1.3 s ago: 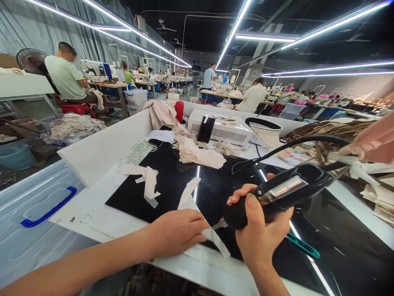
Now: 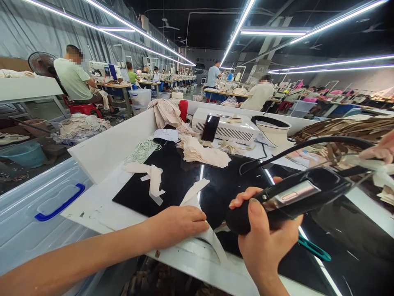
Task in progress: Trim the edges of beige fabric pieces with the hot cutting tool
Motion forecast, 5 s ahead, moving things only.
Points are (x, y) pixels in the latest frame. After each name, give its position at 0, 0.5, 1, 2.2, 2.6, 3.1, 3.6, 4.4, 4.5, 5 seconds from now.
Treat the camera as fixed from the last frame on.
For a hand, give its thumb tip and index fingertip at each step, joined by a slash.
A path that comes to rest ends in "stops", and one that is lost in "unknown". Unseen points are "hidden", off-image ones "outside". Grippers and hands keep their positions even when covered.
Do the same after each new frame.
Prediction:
black hot cutting tool: (288, 197) (279, 190) (274, 187) (356, 227) (344, 218) (327, 218) (325, 216) (330, 217) (329, 215) (309, 203)
beige fabric piece: (204, 233) (200, 217) (200, 215) (217, 216) (219, 219) (214, 227) (204, 212) (207, 212) (206, 212) (208, 216)
left hand: (198, 229)/(205, 232) (199, 231)/(205, 232) (198, 230)/(204, 232) (223, 232)/(215, 213) (218, 227)/(216, 212) (208, 221)/(203, 218) (226, 246)/(226, 248) (217, 240)/(226, 240) stops
right hand: (248, 194)/(275, 180) (246, 186)/(273, 173) (241, 183)/(263, 171) (301, 215)/(331, 202) (292, 211)/(321, 202) (279, 208)/(308, 201) (279, 209)/(306, 202) (283, 210)/(307, 198) (283, 207)/(307, 195) (269, 197)/(293, 188)

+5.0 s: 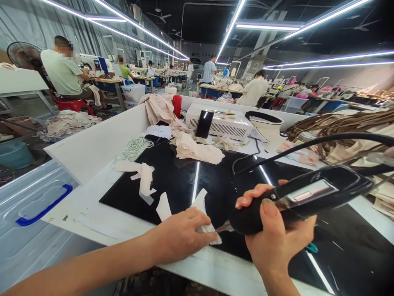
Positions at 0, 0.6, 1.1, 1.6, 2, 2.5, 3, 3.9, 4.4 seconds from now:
black hot cutting tool: (299, 200) (281, 188) (286, 189) (288, 193) (288, 195) (281, 186) (270, 180) (270, 182) (271, 184)
beige fabric piece: (200, 214) (201, 222) (200, 224) (202, 226) (198, 235) (197, 235) (196, 235) (189, 233) (190, 233)
left hand: (207, 237)/(216, 238) (208, 238)/(216, 239) (208, 241)/(216, 240) (209, 253)/(212, 235) (201, 234)/(203, 224) (200, 231)/(203, 225) (200, 231)/(204, 224) (191, 204)/(204, 214) (186, 203)/(199, 217)
right hand: (258, 195)/(283, 185) (248, 184)/(271, 178) (250, 186)/(275, 180) (248, 188)/(274, 180) (249, 191)/(276, 181) (246, 182)/(271, 174) (239, 176)/(263, 170) (237, 179)/(262, 173) (238, 181)/(262, 175)

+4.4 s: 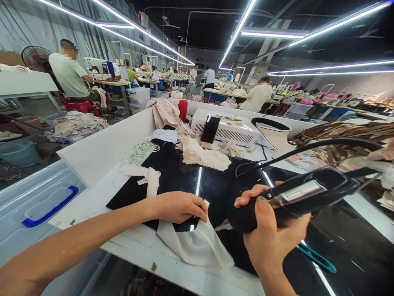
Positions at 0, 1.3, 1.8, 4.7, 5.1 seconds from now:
black hot cutting tool: (291, 198) (279, 183) (280, 180) (331, 208) (331, 208)
beige fabric piece: (198, 243) (199, 245) (198, 241) (206, 216) (206, 155)
left hand: (194, 211)/(208, 227) (192, 213)/(207, 226) (201, 211)/(212, 213) (180, 202)/(181, 200) (193, 138)/(192, 138)
right hand: (254, 193)/(279, 187) (243, 178)/(267, 173) (250, 176)/(271, 177) (223, 209)/(224, 216) (223, 155)/(221, 160)

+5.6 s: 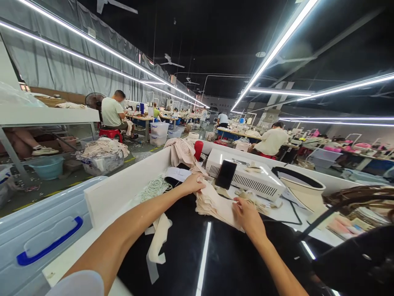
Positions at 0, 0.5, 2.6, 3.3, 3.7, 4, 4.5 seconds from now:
black hot cutting tool: (363, 261) (363, 261) (363, 261) (373, 283) (366, 285) (371, 292) outside
beige fabric piece: (159, 237) (158, 238) outside outside outside outside outside
left hand: (209, 183)/(207, 180) (167, 222)/(164, 220) outside outside outside outside outside
right hand: (231, 202)/(234, 199) (223, 230)/(219, 222) outside (333, 291)/(359, 295) (328, 283)/(345, 268) (334, 292)/(334, 262) outside/(332, 268)

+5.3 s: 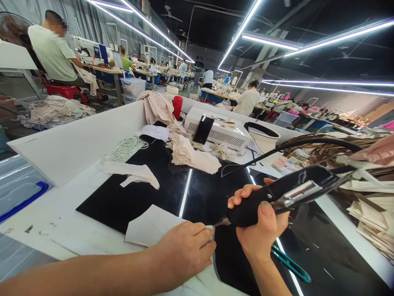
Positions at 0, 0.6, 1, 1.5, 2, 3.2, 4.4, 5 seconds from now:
black hot cutting tool: (283, 197) (284, 197) (286, 197) (274, 196) (296, 189) (331, 243) (332, 235) (315, 227)
beige fabric piece: (161, 228) (161, 228) (161, 228) (161, 228) (160, 219) (167, 215) stops
left hand: (213, 258)/(213, 247) (213, 259)/(213, 246) (213, 257)/(212, 247) (214, 257)/(212, 245) (202, 235)/(203, 224) (215, 259)/(217, 252) (215, 259)/(211, 256) (215, 258)/(211, 254)
right hand: (259, 197)/(267, 183) (258, 198)/(267, 183) (257, 197)/(267, 183) (252, 196)/(261, 182) (253, 193)/(277, 185) (287, 239)/(303, 223) (286, 229)/(307, 217) (274, 221)/(295, 213)

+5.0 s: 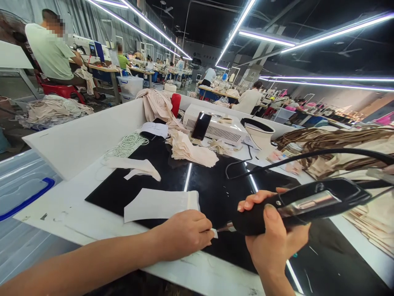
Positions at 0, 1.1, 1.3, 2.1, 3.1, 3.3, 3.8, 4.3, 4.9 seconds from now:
black hot cutting tool: (299, 206) (310, 218) (315, 216) (305, 213) (285, 207) (282, 206) (299, 211) (304, 218) (313, 224)
left hand: (213, 239)/(210, 237) (197, 236)/(199, 237) (197, 235)/(198, 237) (198, 238)/(198, 239) (196, 243)/(201, 240) stops
right hand: (262, 199)/(280, 193) (265, 209)/(288, 200) (268, 206)/(293, 198) (261, 205)/(284, 199) (249, 198)/(270, 191) (247, 199)/(267, 191) (257, 203)/(280, 195) (262, 210)/(280, 200) (266, 213)/(286, 204)

